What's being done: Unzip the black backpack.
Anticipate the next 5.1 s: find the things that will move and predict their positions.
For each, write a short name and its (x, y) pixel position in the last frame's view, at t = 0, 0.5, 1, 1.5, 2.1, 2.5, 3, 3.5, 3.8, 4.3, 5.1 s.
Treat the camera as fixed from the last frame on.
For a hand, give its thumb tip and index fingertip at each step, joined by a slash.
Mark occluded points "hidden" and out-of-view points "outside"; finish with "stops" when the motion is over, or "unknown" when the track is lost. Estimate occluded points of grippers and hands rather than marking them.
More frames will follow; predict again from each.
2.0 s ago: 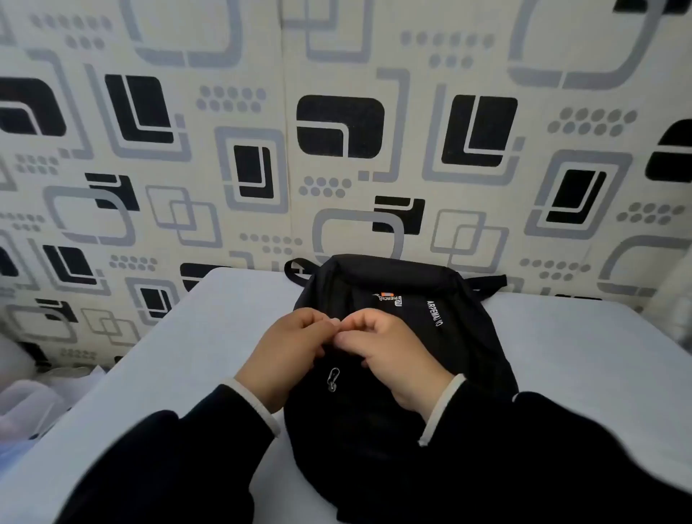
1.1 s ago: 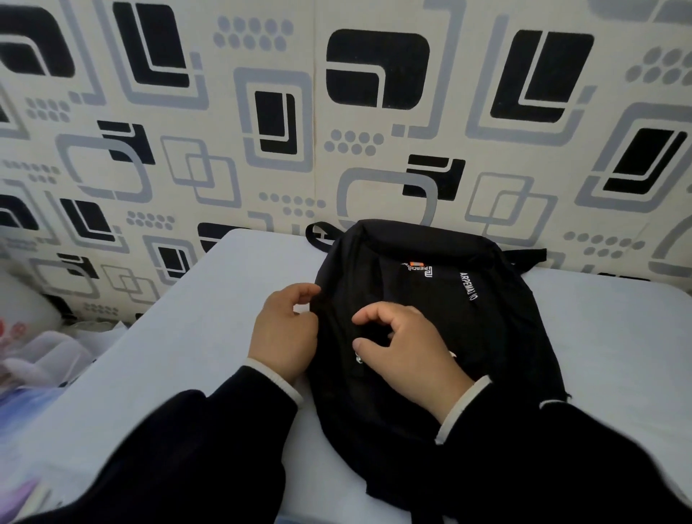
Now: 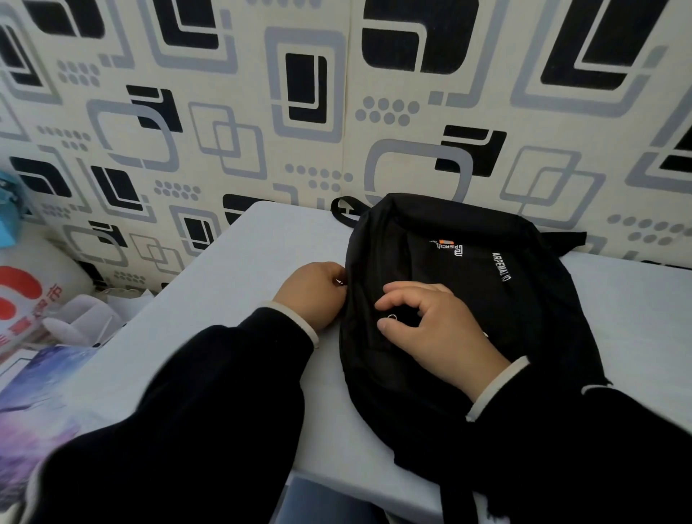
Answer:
black backpack: (465, 322) (466, 322) (467, 325) (468, 327) (472, 331) (469, 334) (476, 342) (489, 359) (496, 365) (505, 380) (514, 399)
left hand: (347, 281)/(353, 279) (337, 285)/(339, 292) (332, 297)/(334, 302) (331, 311)/(336, 314) (329, 330)/(334, 332) (328, 344)/(333, 348) (329, 360)/(335, 365) (339, 383)/(345, 387) (346, 393)/(354, 396) (355, 412)/(366, 414) (388, 449)/(392, 446)
right hand: (376, 321)/(369, 307) (377, 321)/(370, 303) (360, 340)/(355, 304) (361, 338)/(357, 305) (361, 339)/(357, 308) (360, 340)/(356, 309) (370, 380)/(354, 323) (375, 391)/(344, 350) (377, 400)/(345, 360) (376, 422)/(347, 376) (381, 447)/(363, 426)

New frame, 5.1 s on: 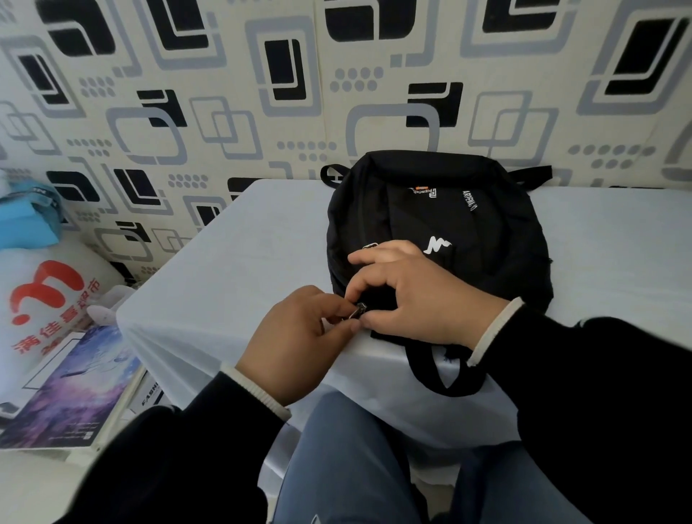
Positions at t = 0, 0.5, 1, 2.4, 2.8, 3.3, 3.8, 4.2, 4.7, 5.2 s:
black backpack: (438, 246) (437, 249) (441, 249) (448, 253) (449, 255) (449, 254) (457, 253) (454, 251) (448, 250) (442, 247)
left hand: (361, 318)/(365, 317) (368, 313)/(366, 324) (374, 313)/(395, 302) (433, 325)/(442, 307) (445, 326)/(451, 311) (441, 329)/(445, 321) (494, 322)/(496, 303) (519, 320)/(515, 321) (509, 319)/(507, 322) (505, 312)/(505, 316)
right hand: (356, 317)/(341, 303) (357, 323)/(357, 316) (384, 334)/(385, 330) (455, 349)/(452, 347) (476, 346)/(474, 343) (516, 331)/(514, 328) (529, 332)/(525, 327) (541, 327)/(544, 327) (548, 309)/(554, 311) (559, 284)/(562, 287)

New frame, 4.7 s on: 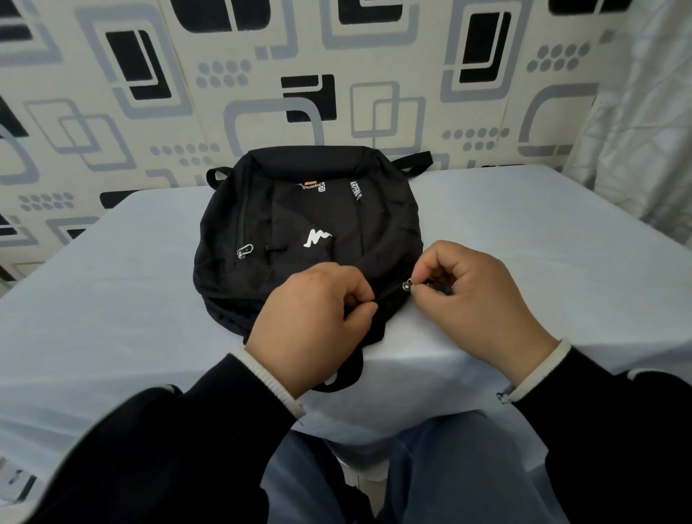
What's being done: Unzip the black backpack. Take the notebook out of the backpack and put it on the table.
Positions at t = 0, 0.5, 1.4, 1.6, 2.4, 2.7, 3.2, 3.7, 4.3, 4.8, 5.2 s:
black backpack: (309, 240) (303, 236) (290, 236) (287, 237) (294, 237) (296, 239) (289, 233) (294, 237) (292, 236) (299, 239) (306, 241)
left hand: (374, 301)/(373, 305) (369, 295)/(369, 299) (360, 300)/(357, 305) (353, 303)/(351, 308) (350, 303)/(349, 305) (351, 303)/(350, 306) (353, 303)/(352, 304) (351, 297)/(348, 298) (346, 277)/(344, 277) (344, 286)/(348, 280) (310, 243)/(316, 201)
right hand: (414, 285)/(414, 286) (426, 260)/(424, 262) (398, 222)/(401, 217) (395, 216)/(397, 214) (402, 205)/(403, 202) (406, 206)/(405, 202) (401, 209)/(397, 180) (388, 215)/(366, 199) (390, 209)/(394, 213) (393, 186)/(394, 199) (390, 174)/(388, 192)

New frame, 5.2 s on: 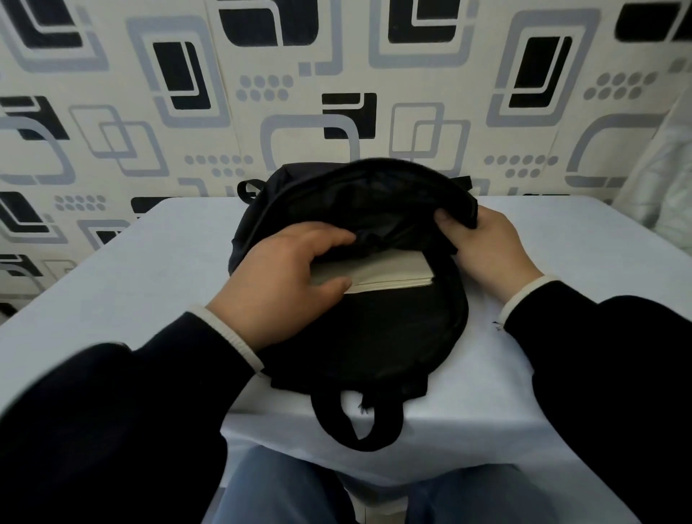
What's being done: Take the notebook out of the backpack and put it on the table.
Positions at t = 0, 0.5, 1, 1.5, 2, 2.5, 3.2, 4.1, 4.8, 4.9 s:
cream notebook: (373, 270) (373, 270) (373, 270) (373, 270) (373, 270) (373, 270) (356, 261) (376, 273) (428, 277) (437, 275)
left hand: (350, 277)/(358, 231) (324, 240)/(354, 203) (306, 224)/(321, 178) (304, 218)/(309, 197) (304, 223)/(307, 203) (296, 237)/(289, 230) (297, 246)/(285, 227) (286, 258)/(303, 265) (320, 272)/(336, 314) (332, 269)/(351, 309)
right hand: (437, 204)/(432, 221) (440, 186)/(438, 213) (435, 180)/(446, 208) (419, 206)/(416, 201) (416, 205)/(413, 209) (403, 229)/(402, 235) (409, 246)/(425, 243) (449, 271)/(470, 276) (554, 297)/(599, 316) (573, 299)/(600, 304)

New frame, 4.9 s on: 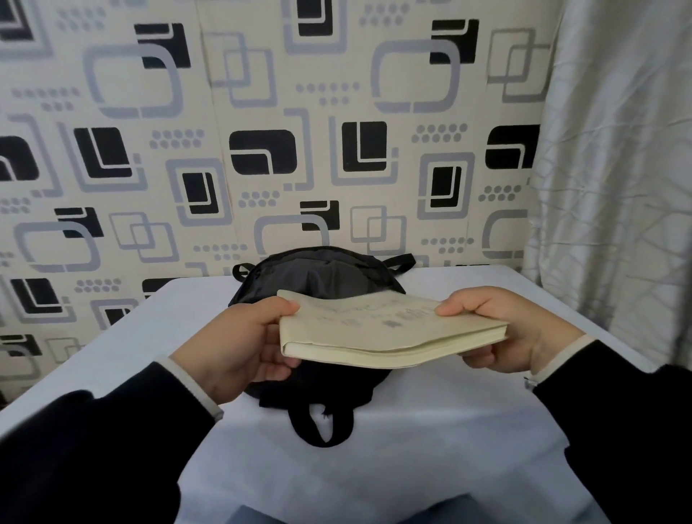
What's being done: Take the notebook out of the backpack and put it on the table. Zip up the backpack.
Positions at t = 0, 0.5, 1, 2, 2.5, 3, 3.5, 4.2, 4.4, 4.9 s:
cream notebook: (381, 322) (424, 312) (464, 296) (473, 298) (475, 294) (473, 291) stops
left hand: (300, 308)/(311, 331) (358, 297)/(369, 308) (415, 288)/(423, 292) (439, 297)/(436, 299) (440, 298)/(426, 303) (456, 323)/(439, 276) (453, 319)/(441, 280) (430, 298)/(423, 281) (403, 294)/(399, 281) (291, 288)/(289, 279)
right hand: (438, 319)/(451, 320) (479, 302)/(473, 308) (511, 297)/(492, 295) (514, 300)/(509, 293) (515, 291)/(522, 286) (518, 286)/(524, 284) (519, 290)/(526, 291) (448, 290)/(447, 284) (421, 293)/(420, 286) (372, 276)/(381, 273)

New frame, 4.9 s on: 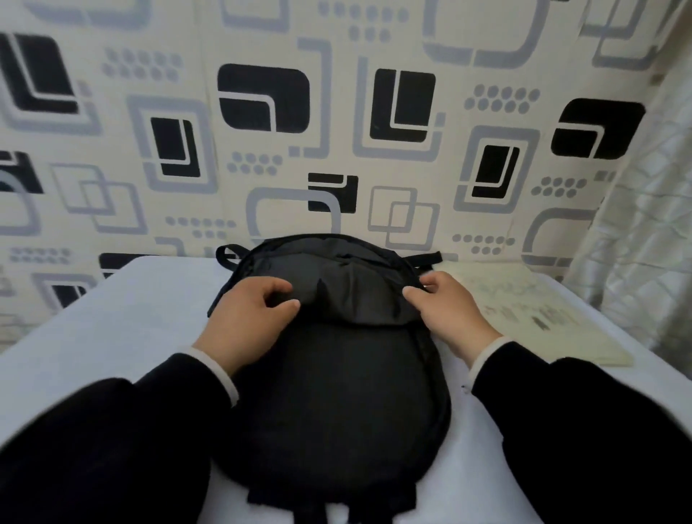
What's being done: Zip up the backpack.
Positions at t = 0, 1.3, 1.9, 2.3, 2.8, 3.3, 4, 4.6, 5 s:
left hand: (298, 298)/(294, 283) (181, 275)/(234, 304) (225, 320)/(206, 341) (239, 329)/(232, 309) (277, 348)/(291, 322) (311, 380)/(303, 333) (340, 367)/(315, 331) (333, 365)/(324, 328) (332, 365)/(323, 327)
right hand: (403, 286)/(412, 280) (425, 318)/(424, 299) (439, 308)/(431, 299) (447, 316)/(423, 303) (418, 336)/(409, 320) (433, 330)/(429, 327) (450, 333)/(444, 333) (462, 348)/(457, 338) (460, 368)/(464, 355)

